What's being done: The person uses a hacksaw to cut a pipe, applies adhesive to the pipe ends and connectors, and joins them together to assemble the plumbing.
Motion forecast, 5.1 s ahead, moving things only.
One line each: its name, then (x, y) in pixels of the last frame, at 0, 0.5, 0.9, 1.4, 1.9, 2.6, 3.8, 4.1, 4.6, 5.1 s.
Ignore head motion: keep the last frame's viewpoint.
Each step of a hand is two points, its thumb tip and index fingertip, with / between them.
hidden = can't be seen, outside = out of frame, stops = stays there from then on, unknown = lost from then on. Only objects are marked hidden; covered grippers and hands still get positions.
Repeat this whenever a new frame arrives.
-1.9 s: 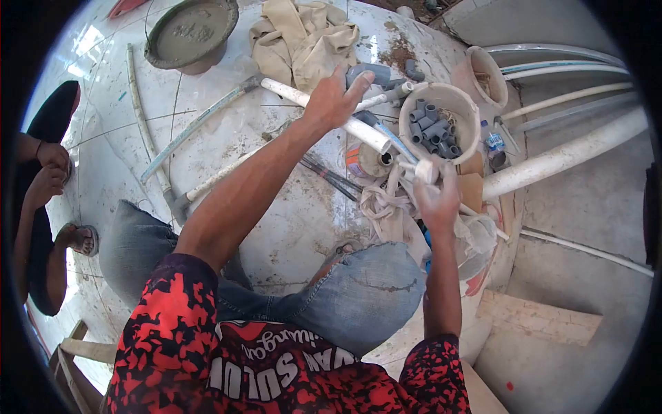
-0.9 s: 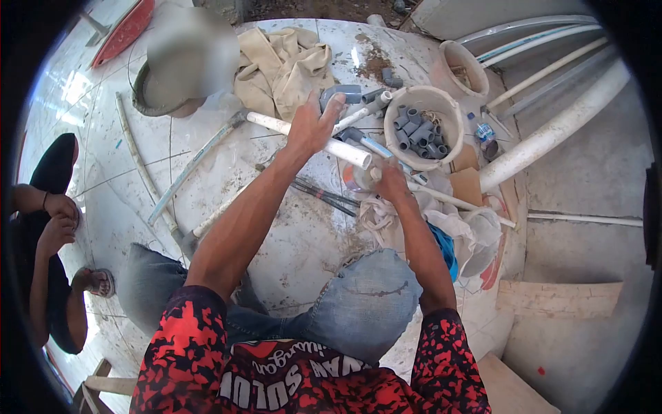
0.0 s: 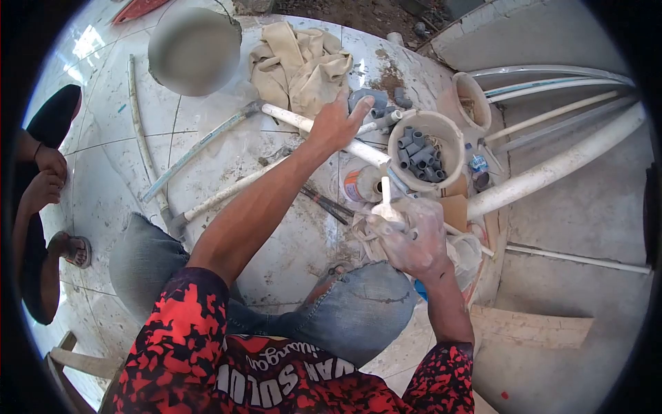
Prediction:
white PVC pipe assembly with grey elbow and blue-striped leg: (282, 114) (282, 114) (287, 117) (294, 118) (306, 120) (304, 123) (295, 122) (296, 121) (303, 118) (313, 121)
grey PVC tee fitting: (370, 100) (370, 97) (372, 103) (370, 100) (372, 97) (376, 112) (376, 122) (377, 116) (377, 103) (379, 102)
white glue can cap with applicator: (387, 211) (384, 200) (394, 177) (425, 158) (402, 187) (383, 187) (382, 198) (385, 202) (392, 212) (397, 206)
left hand: (369, 100)/(349, 100) (370, 100)/(351, 100) (374, 104)/(348, 94) (374, 103)/(349, 100) (374, 97)/(354, 95) (378, 113)/(355, 112) (379, 125)/(351, 114) (380, 119)/(355, 113) (380, 105)/(357, 105) (379, 101)/(362, 103)
right hand: (381, 226)/(373, 221) (384, 217)/(365, 204) (391, 193)/(387, 162) (431, 162)/(427, 145) (410, 190)/(410, 176) (381, 192)/(389, 180) (376, 204)/(389, 193) (370, 188)/(383, 172) (396, 219)/(399, 205) (406, 207)/(405, 194)

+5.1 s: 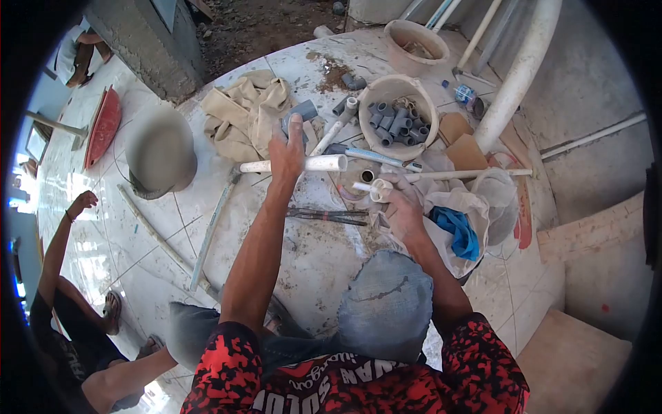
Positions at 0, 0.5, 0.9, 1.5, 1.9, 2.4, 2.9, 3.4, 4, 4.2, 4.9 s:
grey PVC tee fitting: (301, 113) (305, 116) (309, 119) (315, 122) (312, 121) (311, 120) (314, 122) (312, 122) (317, 125) stops
white glue can cap with applicator: (380, 190) (378, 187) (390, 171) (385, 162) (389, 177) (394, 191) (398, 204) (403, 184) (412, 140) (369, 144) (386, 157)
glue can with orange label: (355, 182) (355, 182) (355, 182) (355, 182) (355, 182) (352, 190) (370, 196) (348, 189) stops
left hand: (296, 114)/(292, 122) (302, 118)/(296, 124) (306, 121)/(298, 130) (314, 124)/(300, 131) (310, 123)/(295, 128) (309, 121)/(294, 126) (311, 123)/(300, 131) (310, 123)/(298, 129) (315, 127)/(302, 133) stops
right hand: (388, 187)/(383, 175) (386, 186)/(380, 172) (397, 172)/(391, 160) (381, 168)/(388, 149) (371, 187)/(366, 168) (376, 194)/(368, 181) (393, 208)/(396, 193) (363, 190)/(364, 172) (410, 145)/(413, 124) (371, 160)/(366, 126) (385, 165)/(382, 144)

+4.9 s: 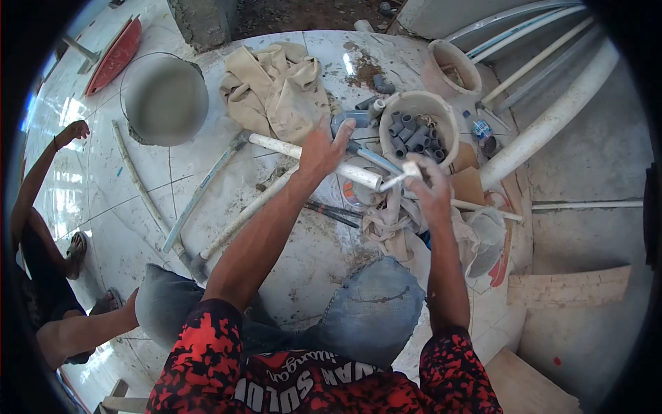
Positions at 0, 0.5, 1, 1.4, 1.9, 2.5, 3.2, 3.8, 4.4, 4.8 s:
white glue can cap with applicator: (411, 172) (400, 204) (389, 213) (406, 199) (391, 216) (396, 215) (420, 206) (414, 173) (394, 212) (398, 188)
right hand: (409, 179)/(410, 158) (404, 206)/(403, 193) (392, 217)/(395, 206) (408, 203)/(412, 189) (395, 222)/(399, 207) (397, 219)/(402, 203) (420, 210)/(424, 195) (413, 180)/(408, 158) (392, 215)/(401, 207) (395, 193)/(405, 180)

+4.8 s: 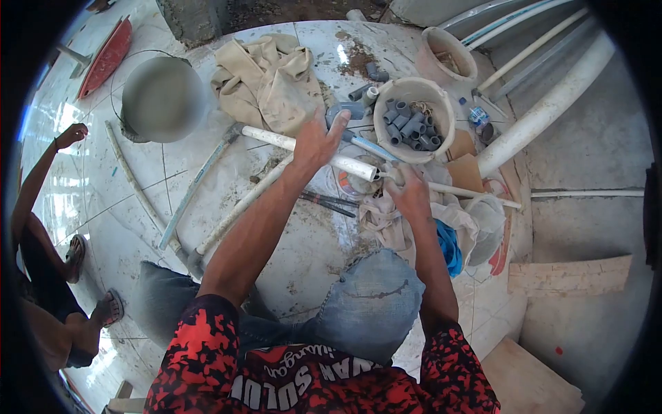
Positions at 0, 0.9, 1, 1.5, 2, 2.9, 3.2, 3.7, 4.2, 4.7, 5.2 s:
grey PVC tee fitting: (346, 111) (349, 115) (377, 107) (447, 156) (435, 170) (432, 174) (411, 187) (390, 191) (372, 181) (370, 180) (369, 171)
white glue can cap with applicator: (393, 175) (373, 171) stops
left hand: (349, 114)/(321, 114) (348, 116)/(331, 112) (351, 122)/(331, 112) (360, 183)/(358, 146) (363, 178)/(357, 147) (359, 177)/(354, 151) (354, 190)/(357, 158) (349, 187)/(357, 165) (340, 179)/(333, 168) (338, 177)/(332, 171) (344, 177)/(338, 166)
right hand: (391, 181)/(400, 167) (359, 123)/(351, 101) (379, 120)/(381, 103) (449, 157)/(451, 142) (431, 170)/(435, 157) (441, 184)/(439, 170) (414, 196)/(417, 177) (388, 202)/(391, 179) (368, 192)/(374, 174) (360, 184)/(369, 173) (361, 169)/(365, 169)

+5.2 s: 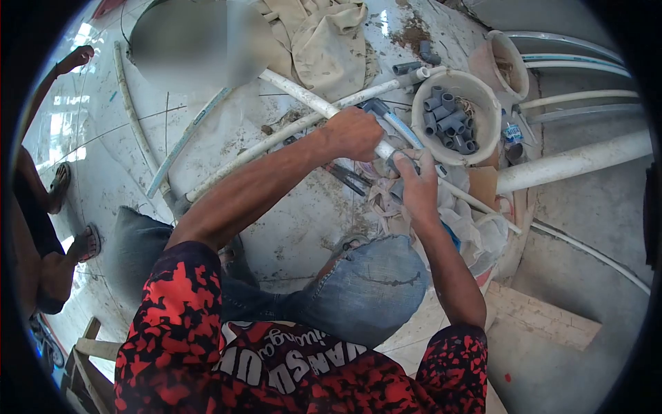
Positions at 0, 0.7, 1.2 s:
white PVC pipe assembly with grey elbow and blue-striped leg: (283, 84) (247, 71) (232, 66)
grey PVC tee fitting: (404, 161) (375, 95) (272, 35)
left hand: (371, 157)/(367, 142) (203, 125)/(203, 93) (161, 150)/(160, 137)
right hand: (397, 157)/(400, 157) (420, 78)/(373, 54) (293, 18)/(279, 3)

